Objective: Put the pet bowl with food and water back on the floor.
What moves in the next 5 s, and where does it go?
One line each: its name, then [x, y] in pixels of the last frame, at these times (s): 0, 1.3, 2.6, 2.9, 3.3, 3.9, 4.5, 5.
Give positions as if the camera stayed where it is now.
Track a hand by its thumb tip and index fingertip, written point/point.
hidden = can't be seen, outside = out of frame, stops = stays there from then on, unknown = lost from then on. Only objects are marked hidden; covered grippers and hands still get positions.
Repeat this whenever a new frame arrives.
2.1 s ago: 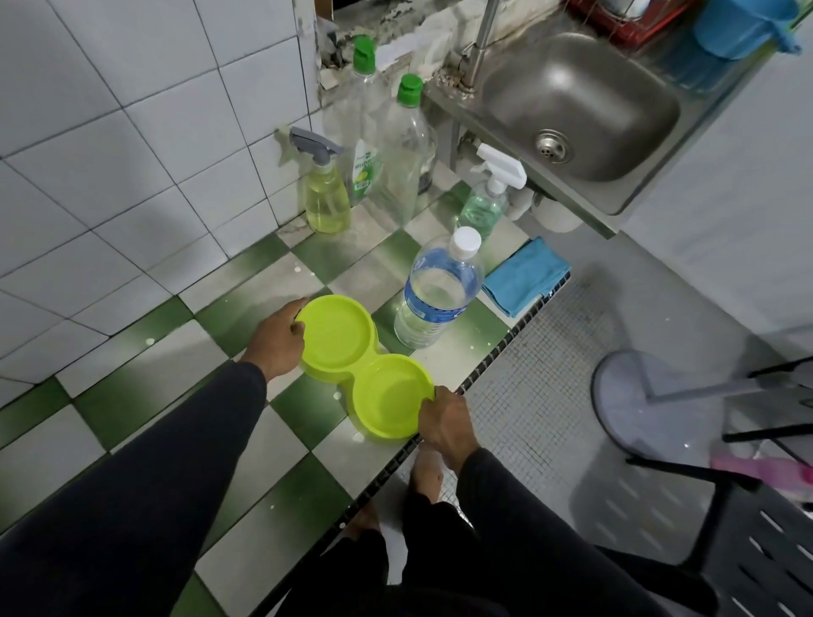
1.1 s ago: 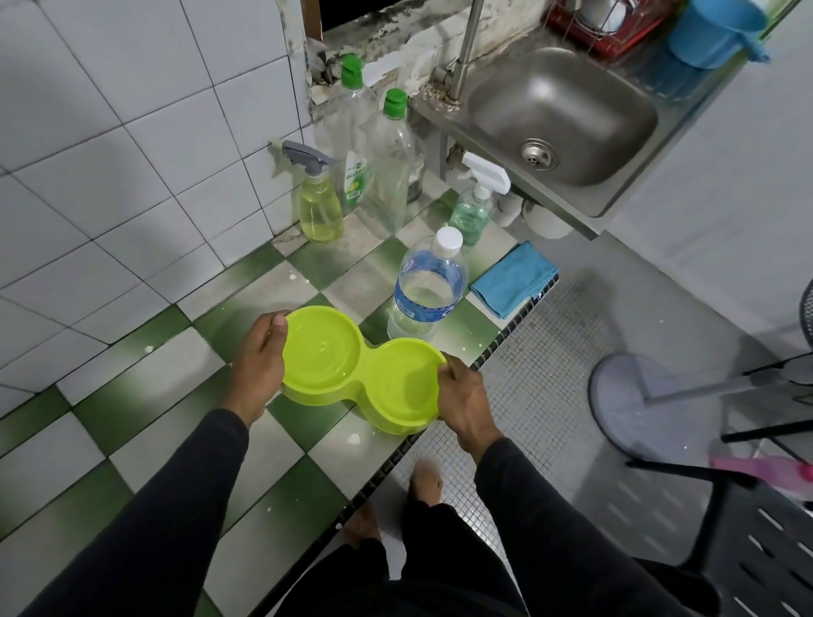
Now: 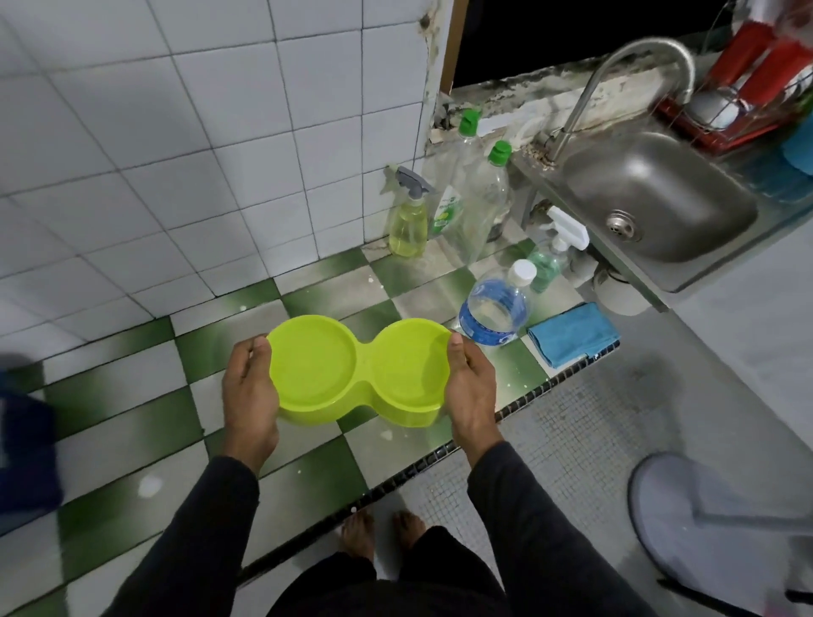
lime green double pet bowl: [363, 368] outside hidden hidden hidden hidden hidden hidden
left hand: [260, 340]/[275, 338] outside unknown
right hand: [456, 335]/[444, 330] [67, 450]/[50, 470] unknown

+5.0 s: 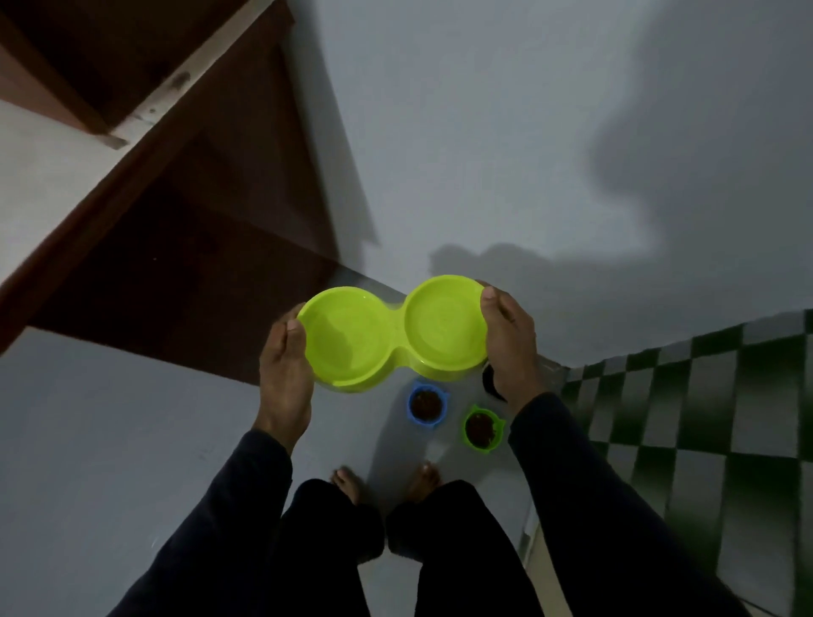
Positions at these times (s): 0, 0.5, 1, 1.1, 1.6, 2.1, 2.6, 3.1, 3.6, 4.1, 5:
lime green double pet bowl: [398, 333] [381, 333] [374, 342] [375, 344] [374, 347] [373, 352] stops
left hand: [292, 324]/[310, 308] [316, 325]/[326, 314] [328, 348]/[332, 341] [329, 350]/[333, 344] [336, 355]/[340, 347] [342, 368]/[341, 361] [343, 380]/[340, 374] [346, 382]/[343, 376] [346, 382]/[343, 377] [350, 378]/[338, 372] [382, 382]/[370, 375]
right hand: [485, 290]/[471, 286] [433, 294]/[426, 292] [410, 310]/[405, 314] [408, 312]/[404, 318] [404, 317]/[406, 322] [403, 324]/[404, 319] [394, 329]/[393, 323] [392, 333]/[391, 322] [393, 333]/[393, 322] [403, 349]/[405, 336] [449, 387]/[454, 383]

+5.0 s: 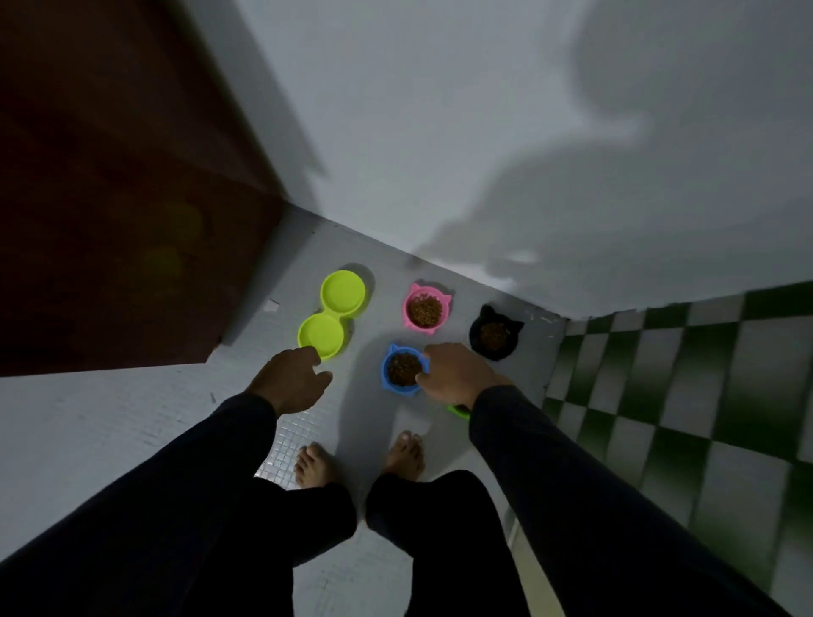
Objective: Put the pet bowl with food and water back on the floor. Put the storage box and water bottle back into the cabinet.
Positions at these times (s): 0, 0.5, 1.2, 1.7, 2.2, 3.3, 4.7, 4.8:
left hand: [329, 372]/[314, 362] [382, 342]/[351, 310] outside/[732, 137] outside unknown
right hand: [419, 375]/[426, 366] [535, 373]/[532, 340] outside outside unknown

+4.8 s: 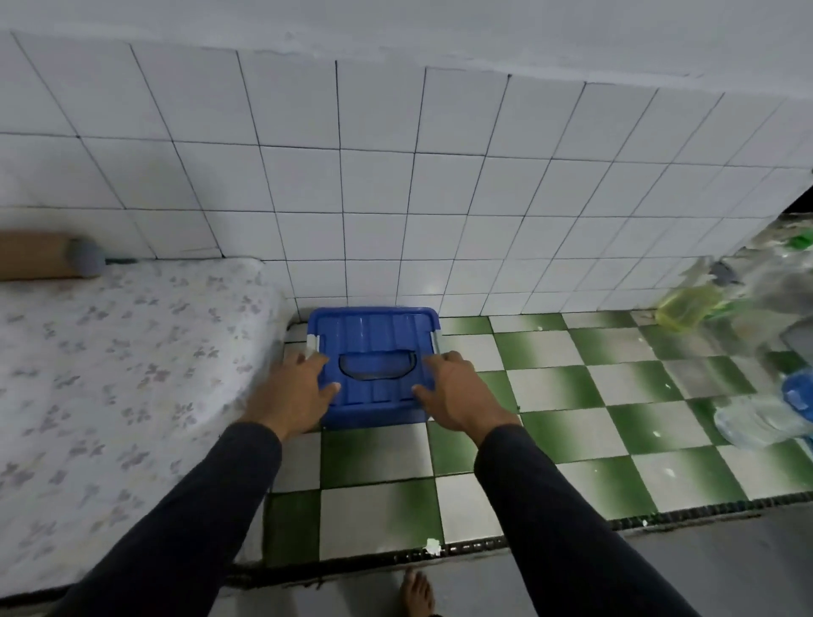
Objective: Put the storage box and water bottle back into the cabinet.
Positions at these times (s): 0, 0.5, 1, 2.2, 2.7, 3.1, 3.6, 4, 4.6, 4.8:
blue storage box with handle: [375, 364] [377, 361] [376, 360] [381, 367] [385, 398] [402, 453] outside outside outside outside
left hand: [337, 382]/[323, 355] [340, 363]/[325, 338] [346, 353]/[325, 324] [351, 359]/[326, 325] [351, 388]/[321, 351] [364, 450]/[327, 407] outside/[343, 575] outside outside outside
right hand: [415, 385]/[427, 361] [414, 364]/[424, 334] [406, 354]/[422, 321] [412, 358]/[429, 322] [420, 389]/[441, 350] [442, 444]/[462, 396] [489, 611]/[502, 535] outside outside outside

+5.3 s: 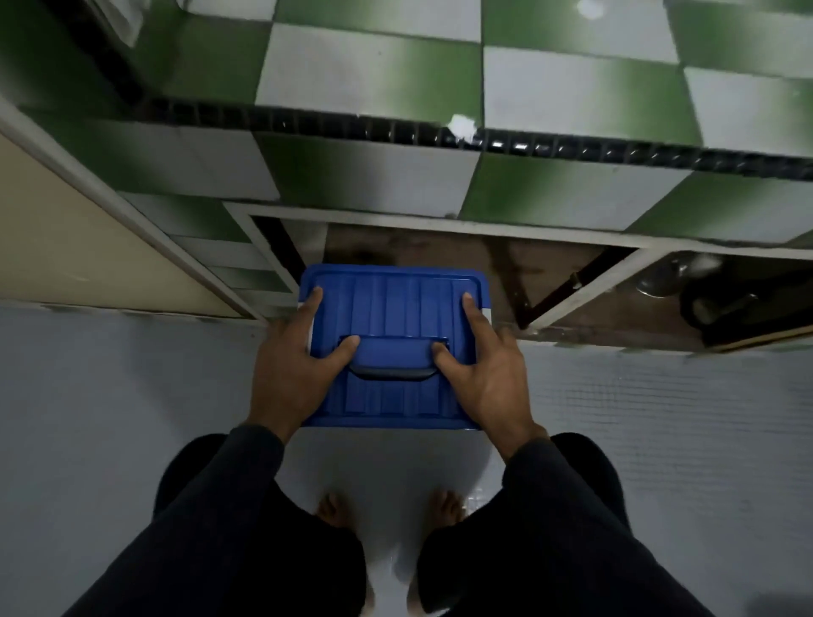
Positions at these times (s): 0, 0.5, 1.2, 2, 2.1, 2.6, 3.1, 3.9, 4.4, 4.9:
blue storage box with handle: [394, 347] [391, 338] [393, 305] [392, 268] [391, 264] [391, 264] [396, 279] stops
left hand: [353, 337]/[310, 285] [364, 333]/[334, 296] [369, 303]/[347, 275] [366, 263]/[351, 244] [367, 261]/[353, 241] [365, 260]/[352, 240] [370, 301]/[359, 280] [349, 406]/[332, 382] [333, 295]/[314, 255] unknown
right hand: [436, 342]/[474, 290] [418, 335]/[445, 300] [415, 303]/[441, 276] [413, 263]/[436, 244] [412, 260]/[436, 241] [413, 263]/[433, 244] [410, 299]/[425, 275] [441, 419]/[454, 388] [541, 336]/[548, 299] unknown

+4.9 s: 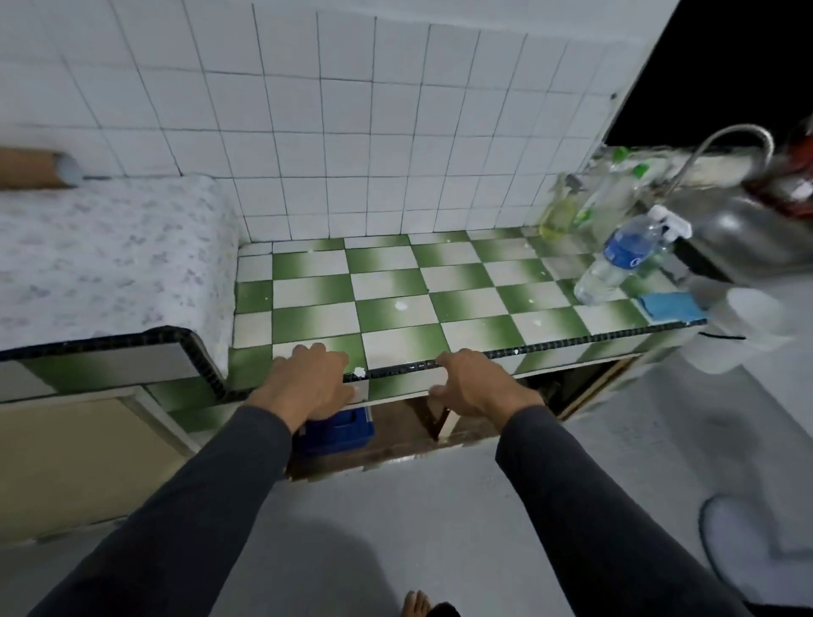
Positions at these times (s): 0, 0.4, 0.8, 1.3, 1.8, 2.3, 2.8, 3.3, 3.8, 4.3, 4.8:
left hand: [355, 385]/[343, 364] [431, 365]/[420, 342] [532, 343]/[519, 319] [609, 308]/[594, 291] [619, 275]/[601, 260] [626, 269]/[602, 233] [625, 276]/[604, 249] [632, 273]/[616, 247] [631, 269]/[614, 248] [635, 271]/[616, 248] [635, 284]/[620, 261]
right hand: [431, 387]/[440, 366] [502, 384]/[507, 364] [604, 366]/[610, 356] [681, 333]/[681, 321] [675, 277]/[680, 269] [660, 223]/[675, 213] [638, 218]/[639, 209] [631, 217]/[632, 212] [635, 209]/[632, 208] [637, 212]/[637, 209] [643, 214]/[640, 215]

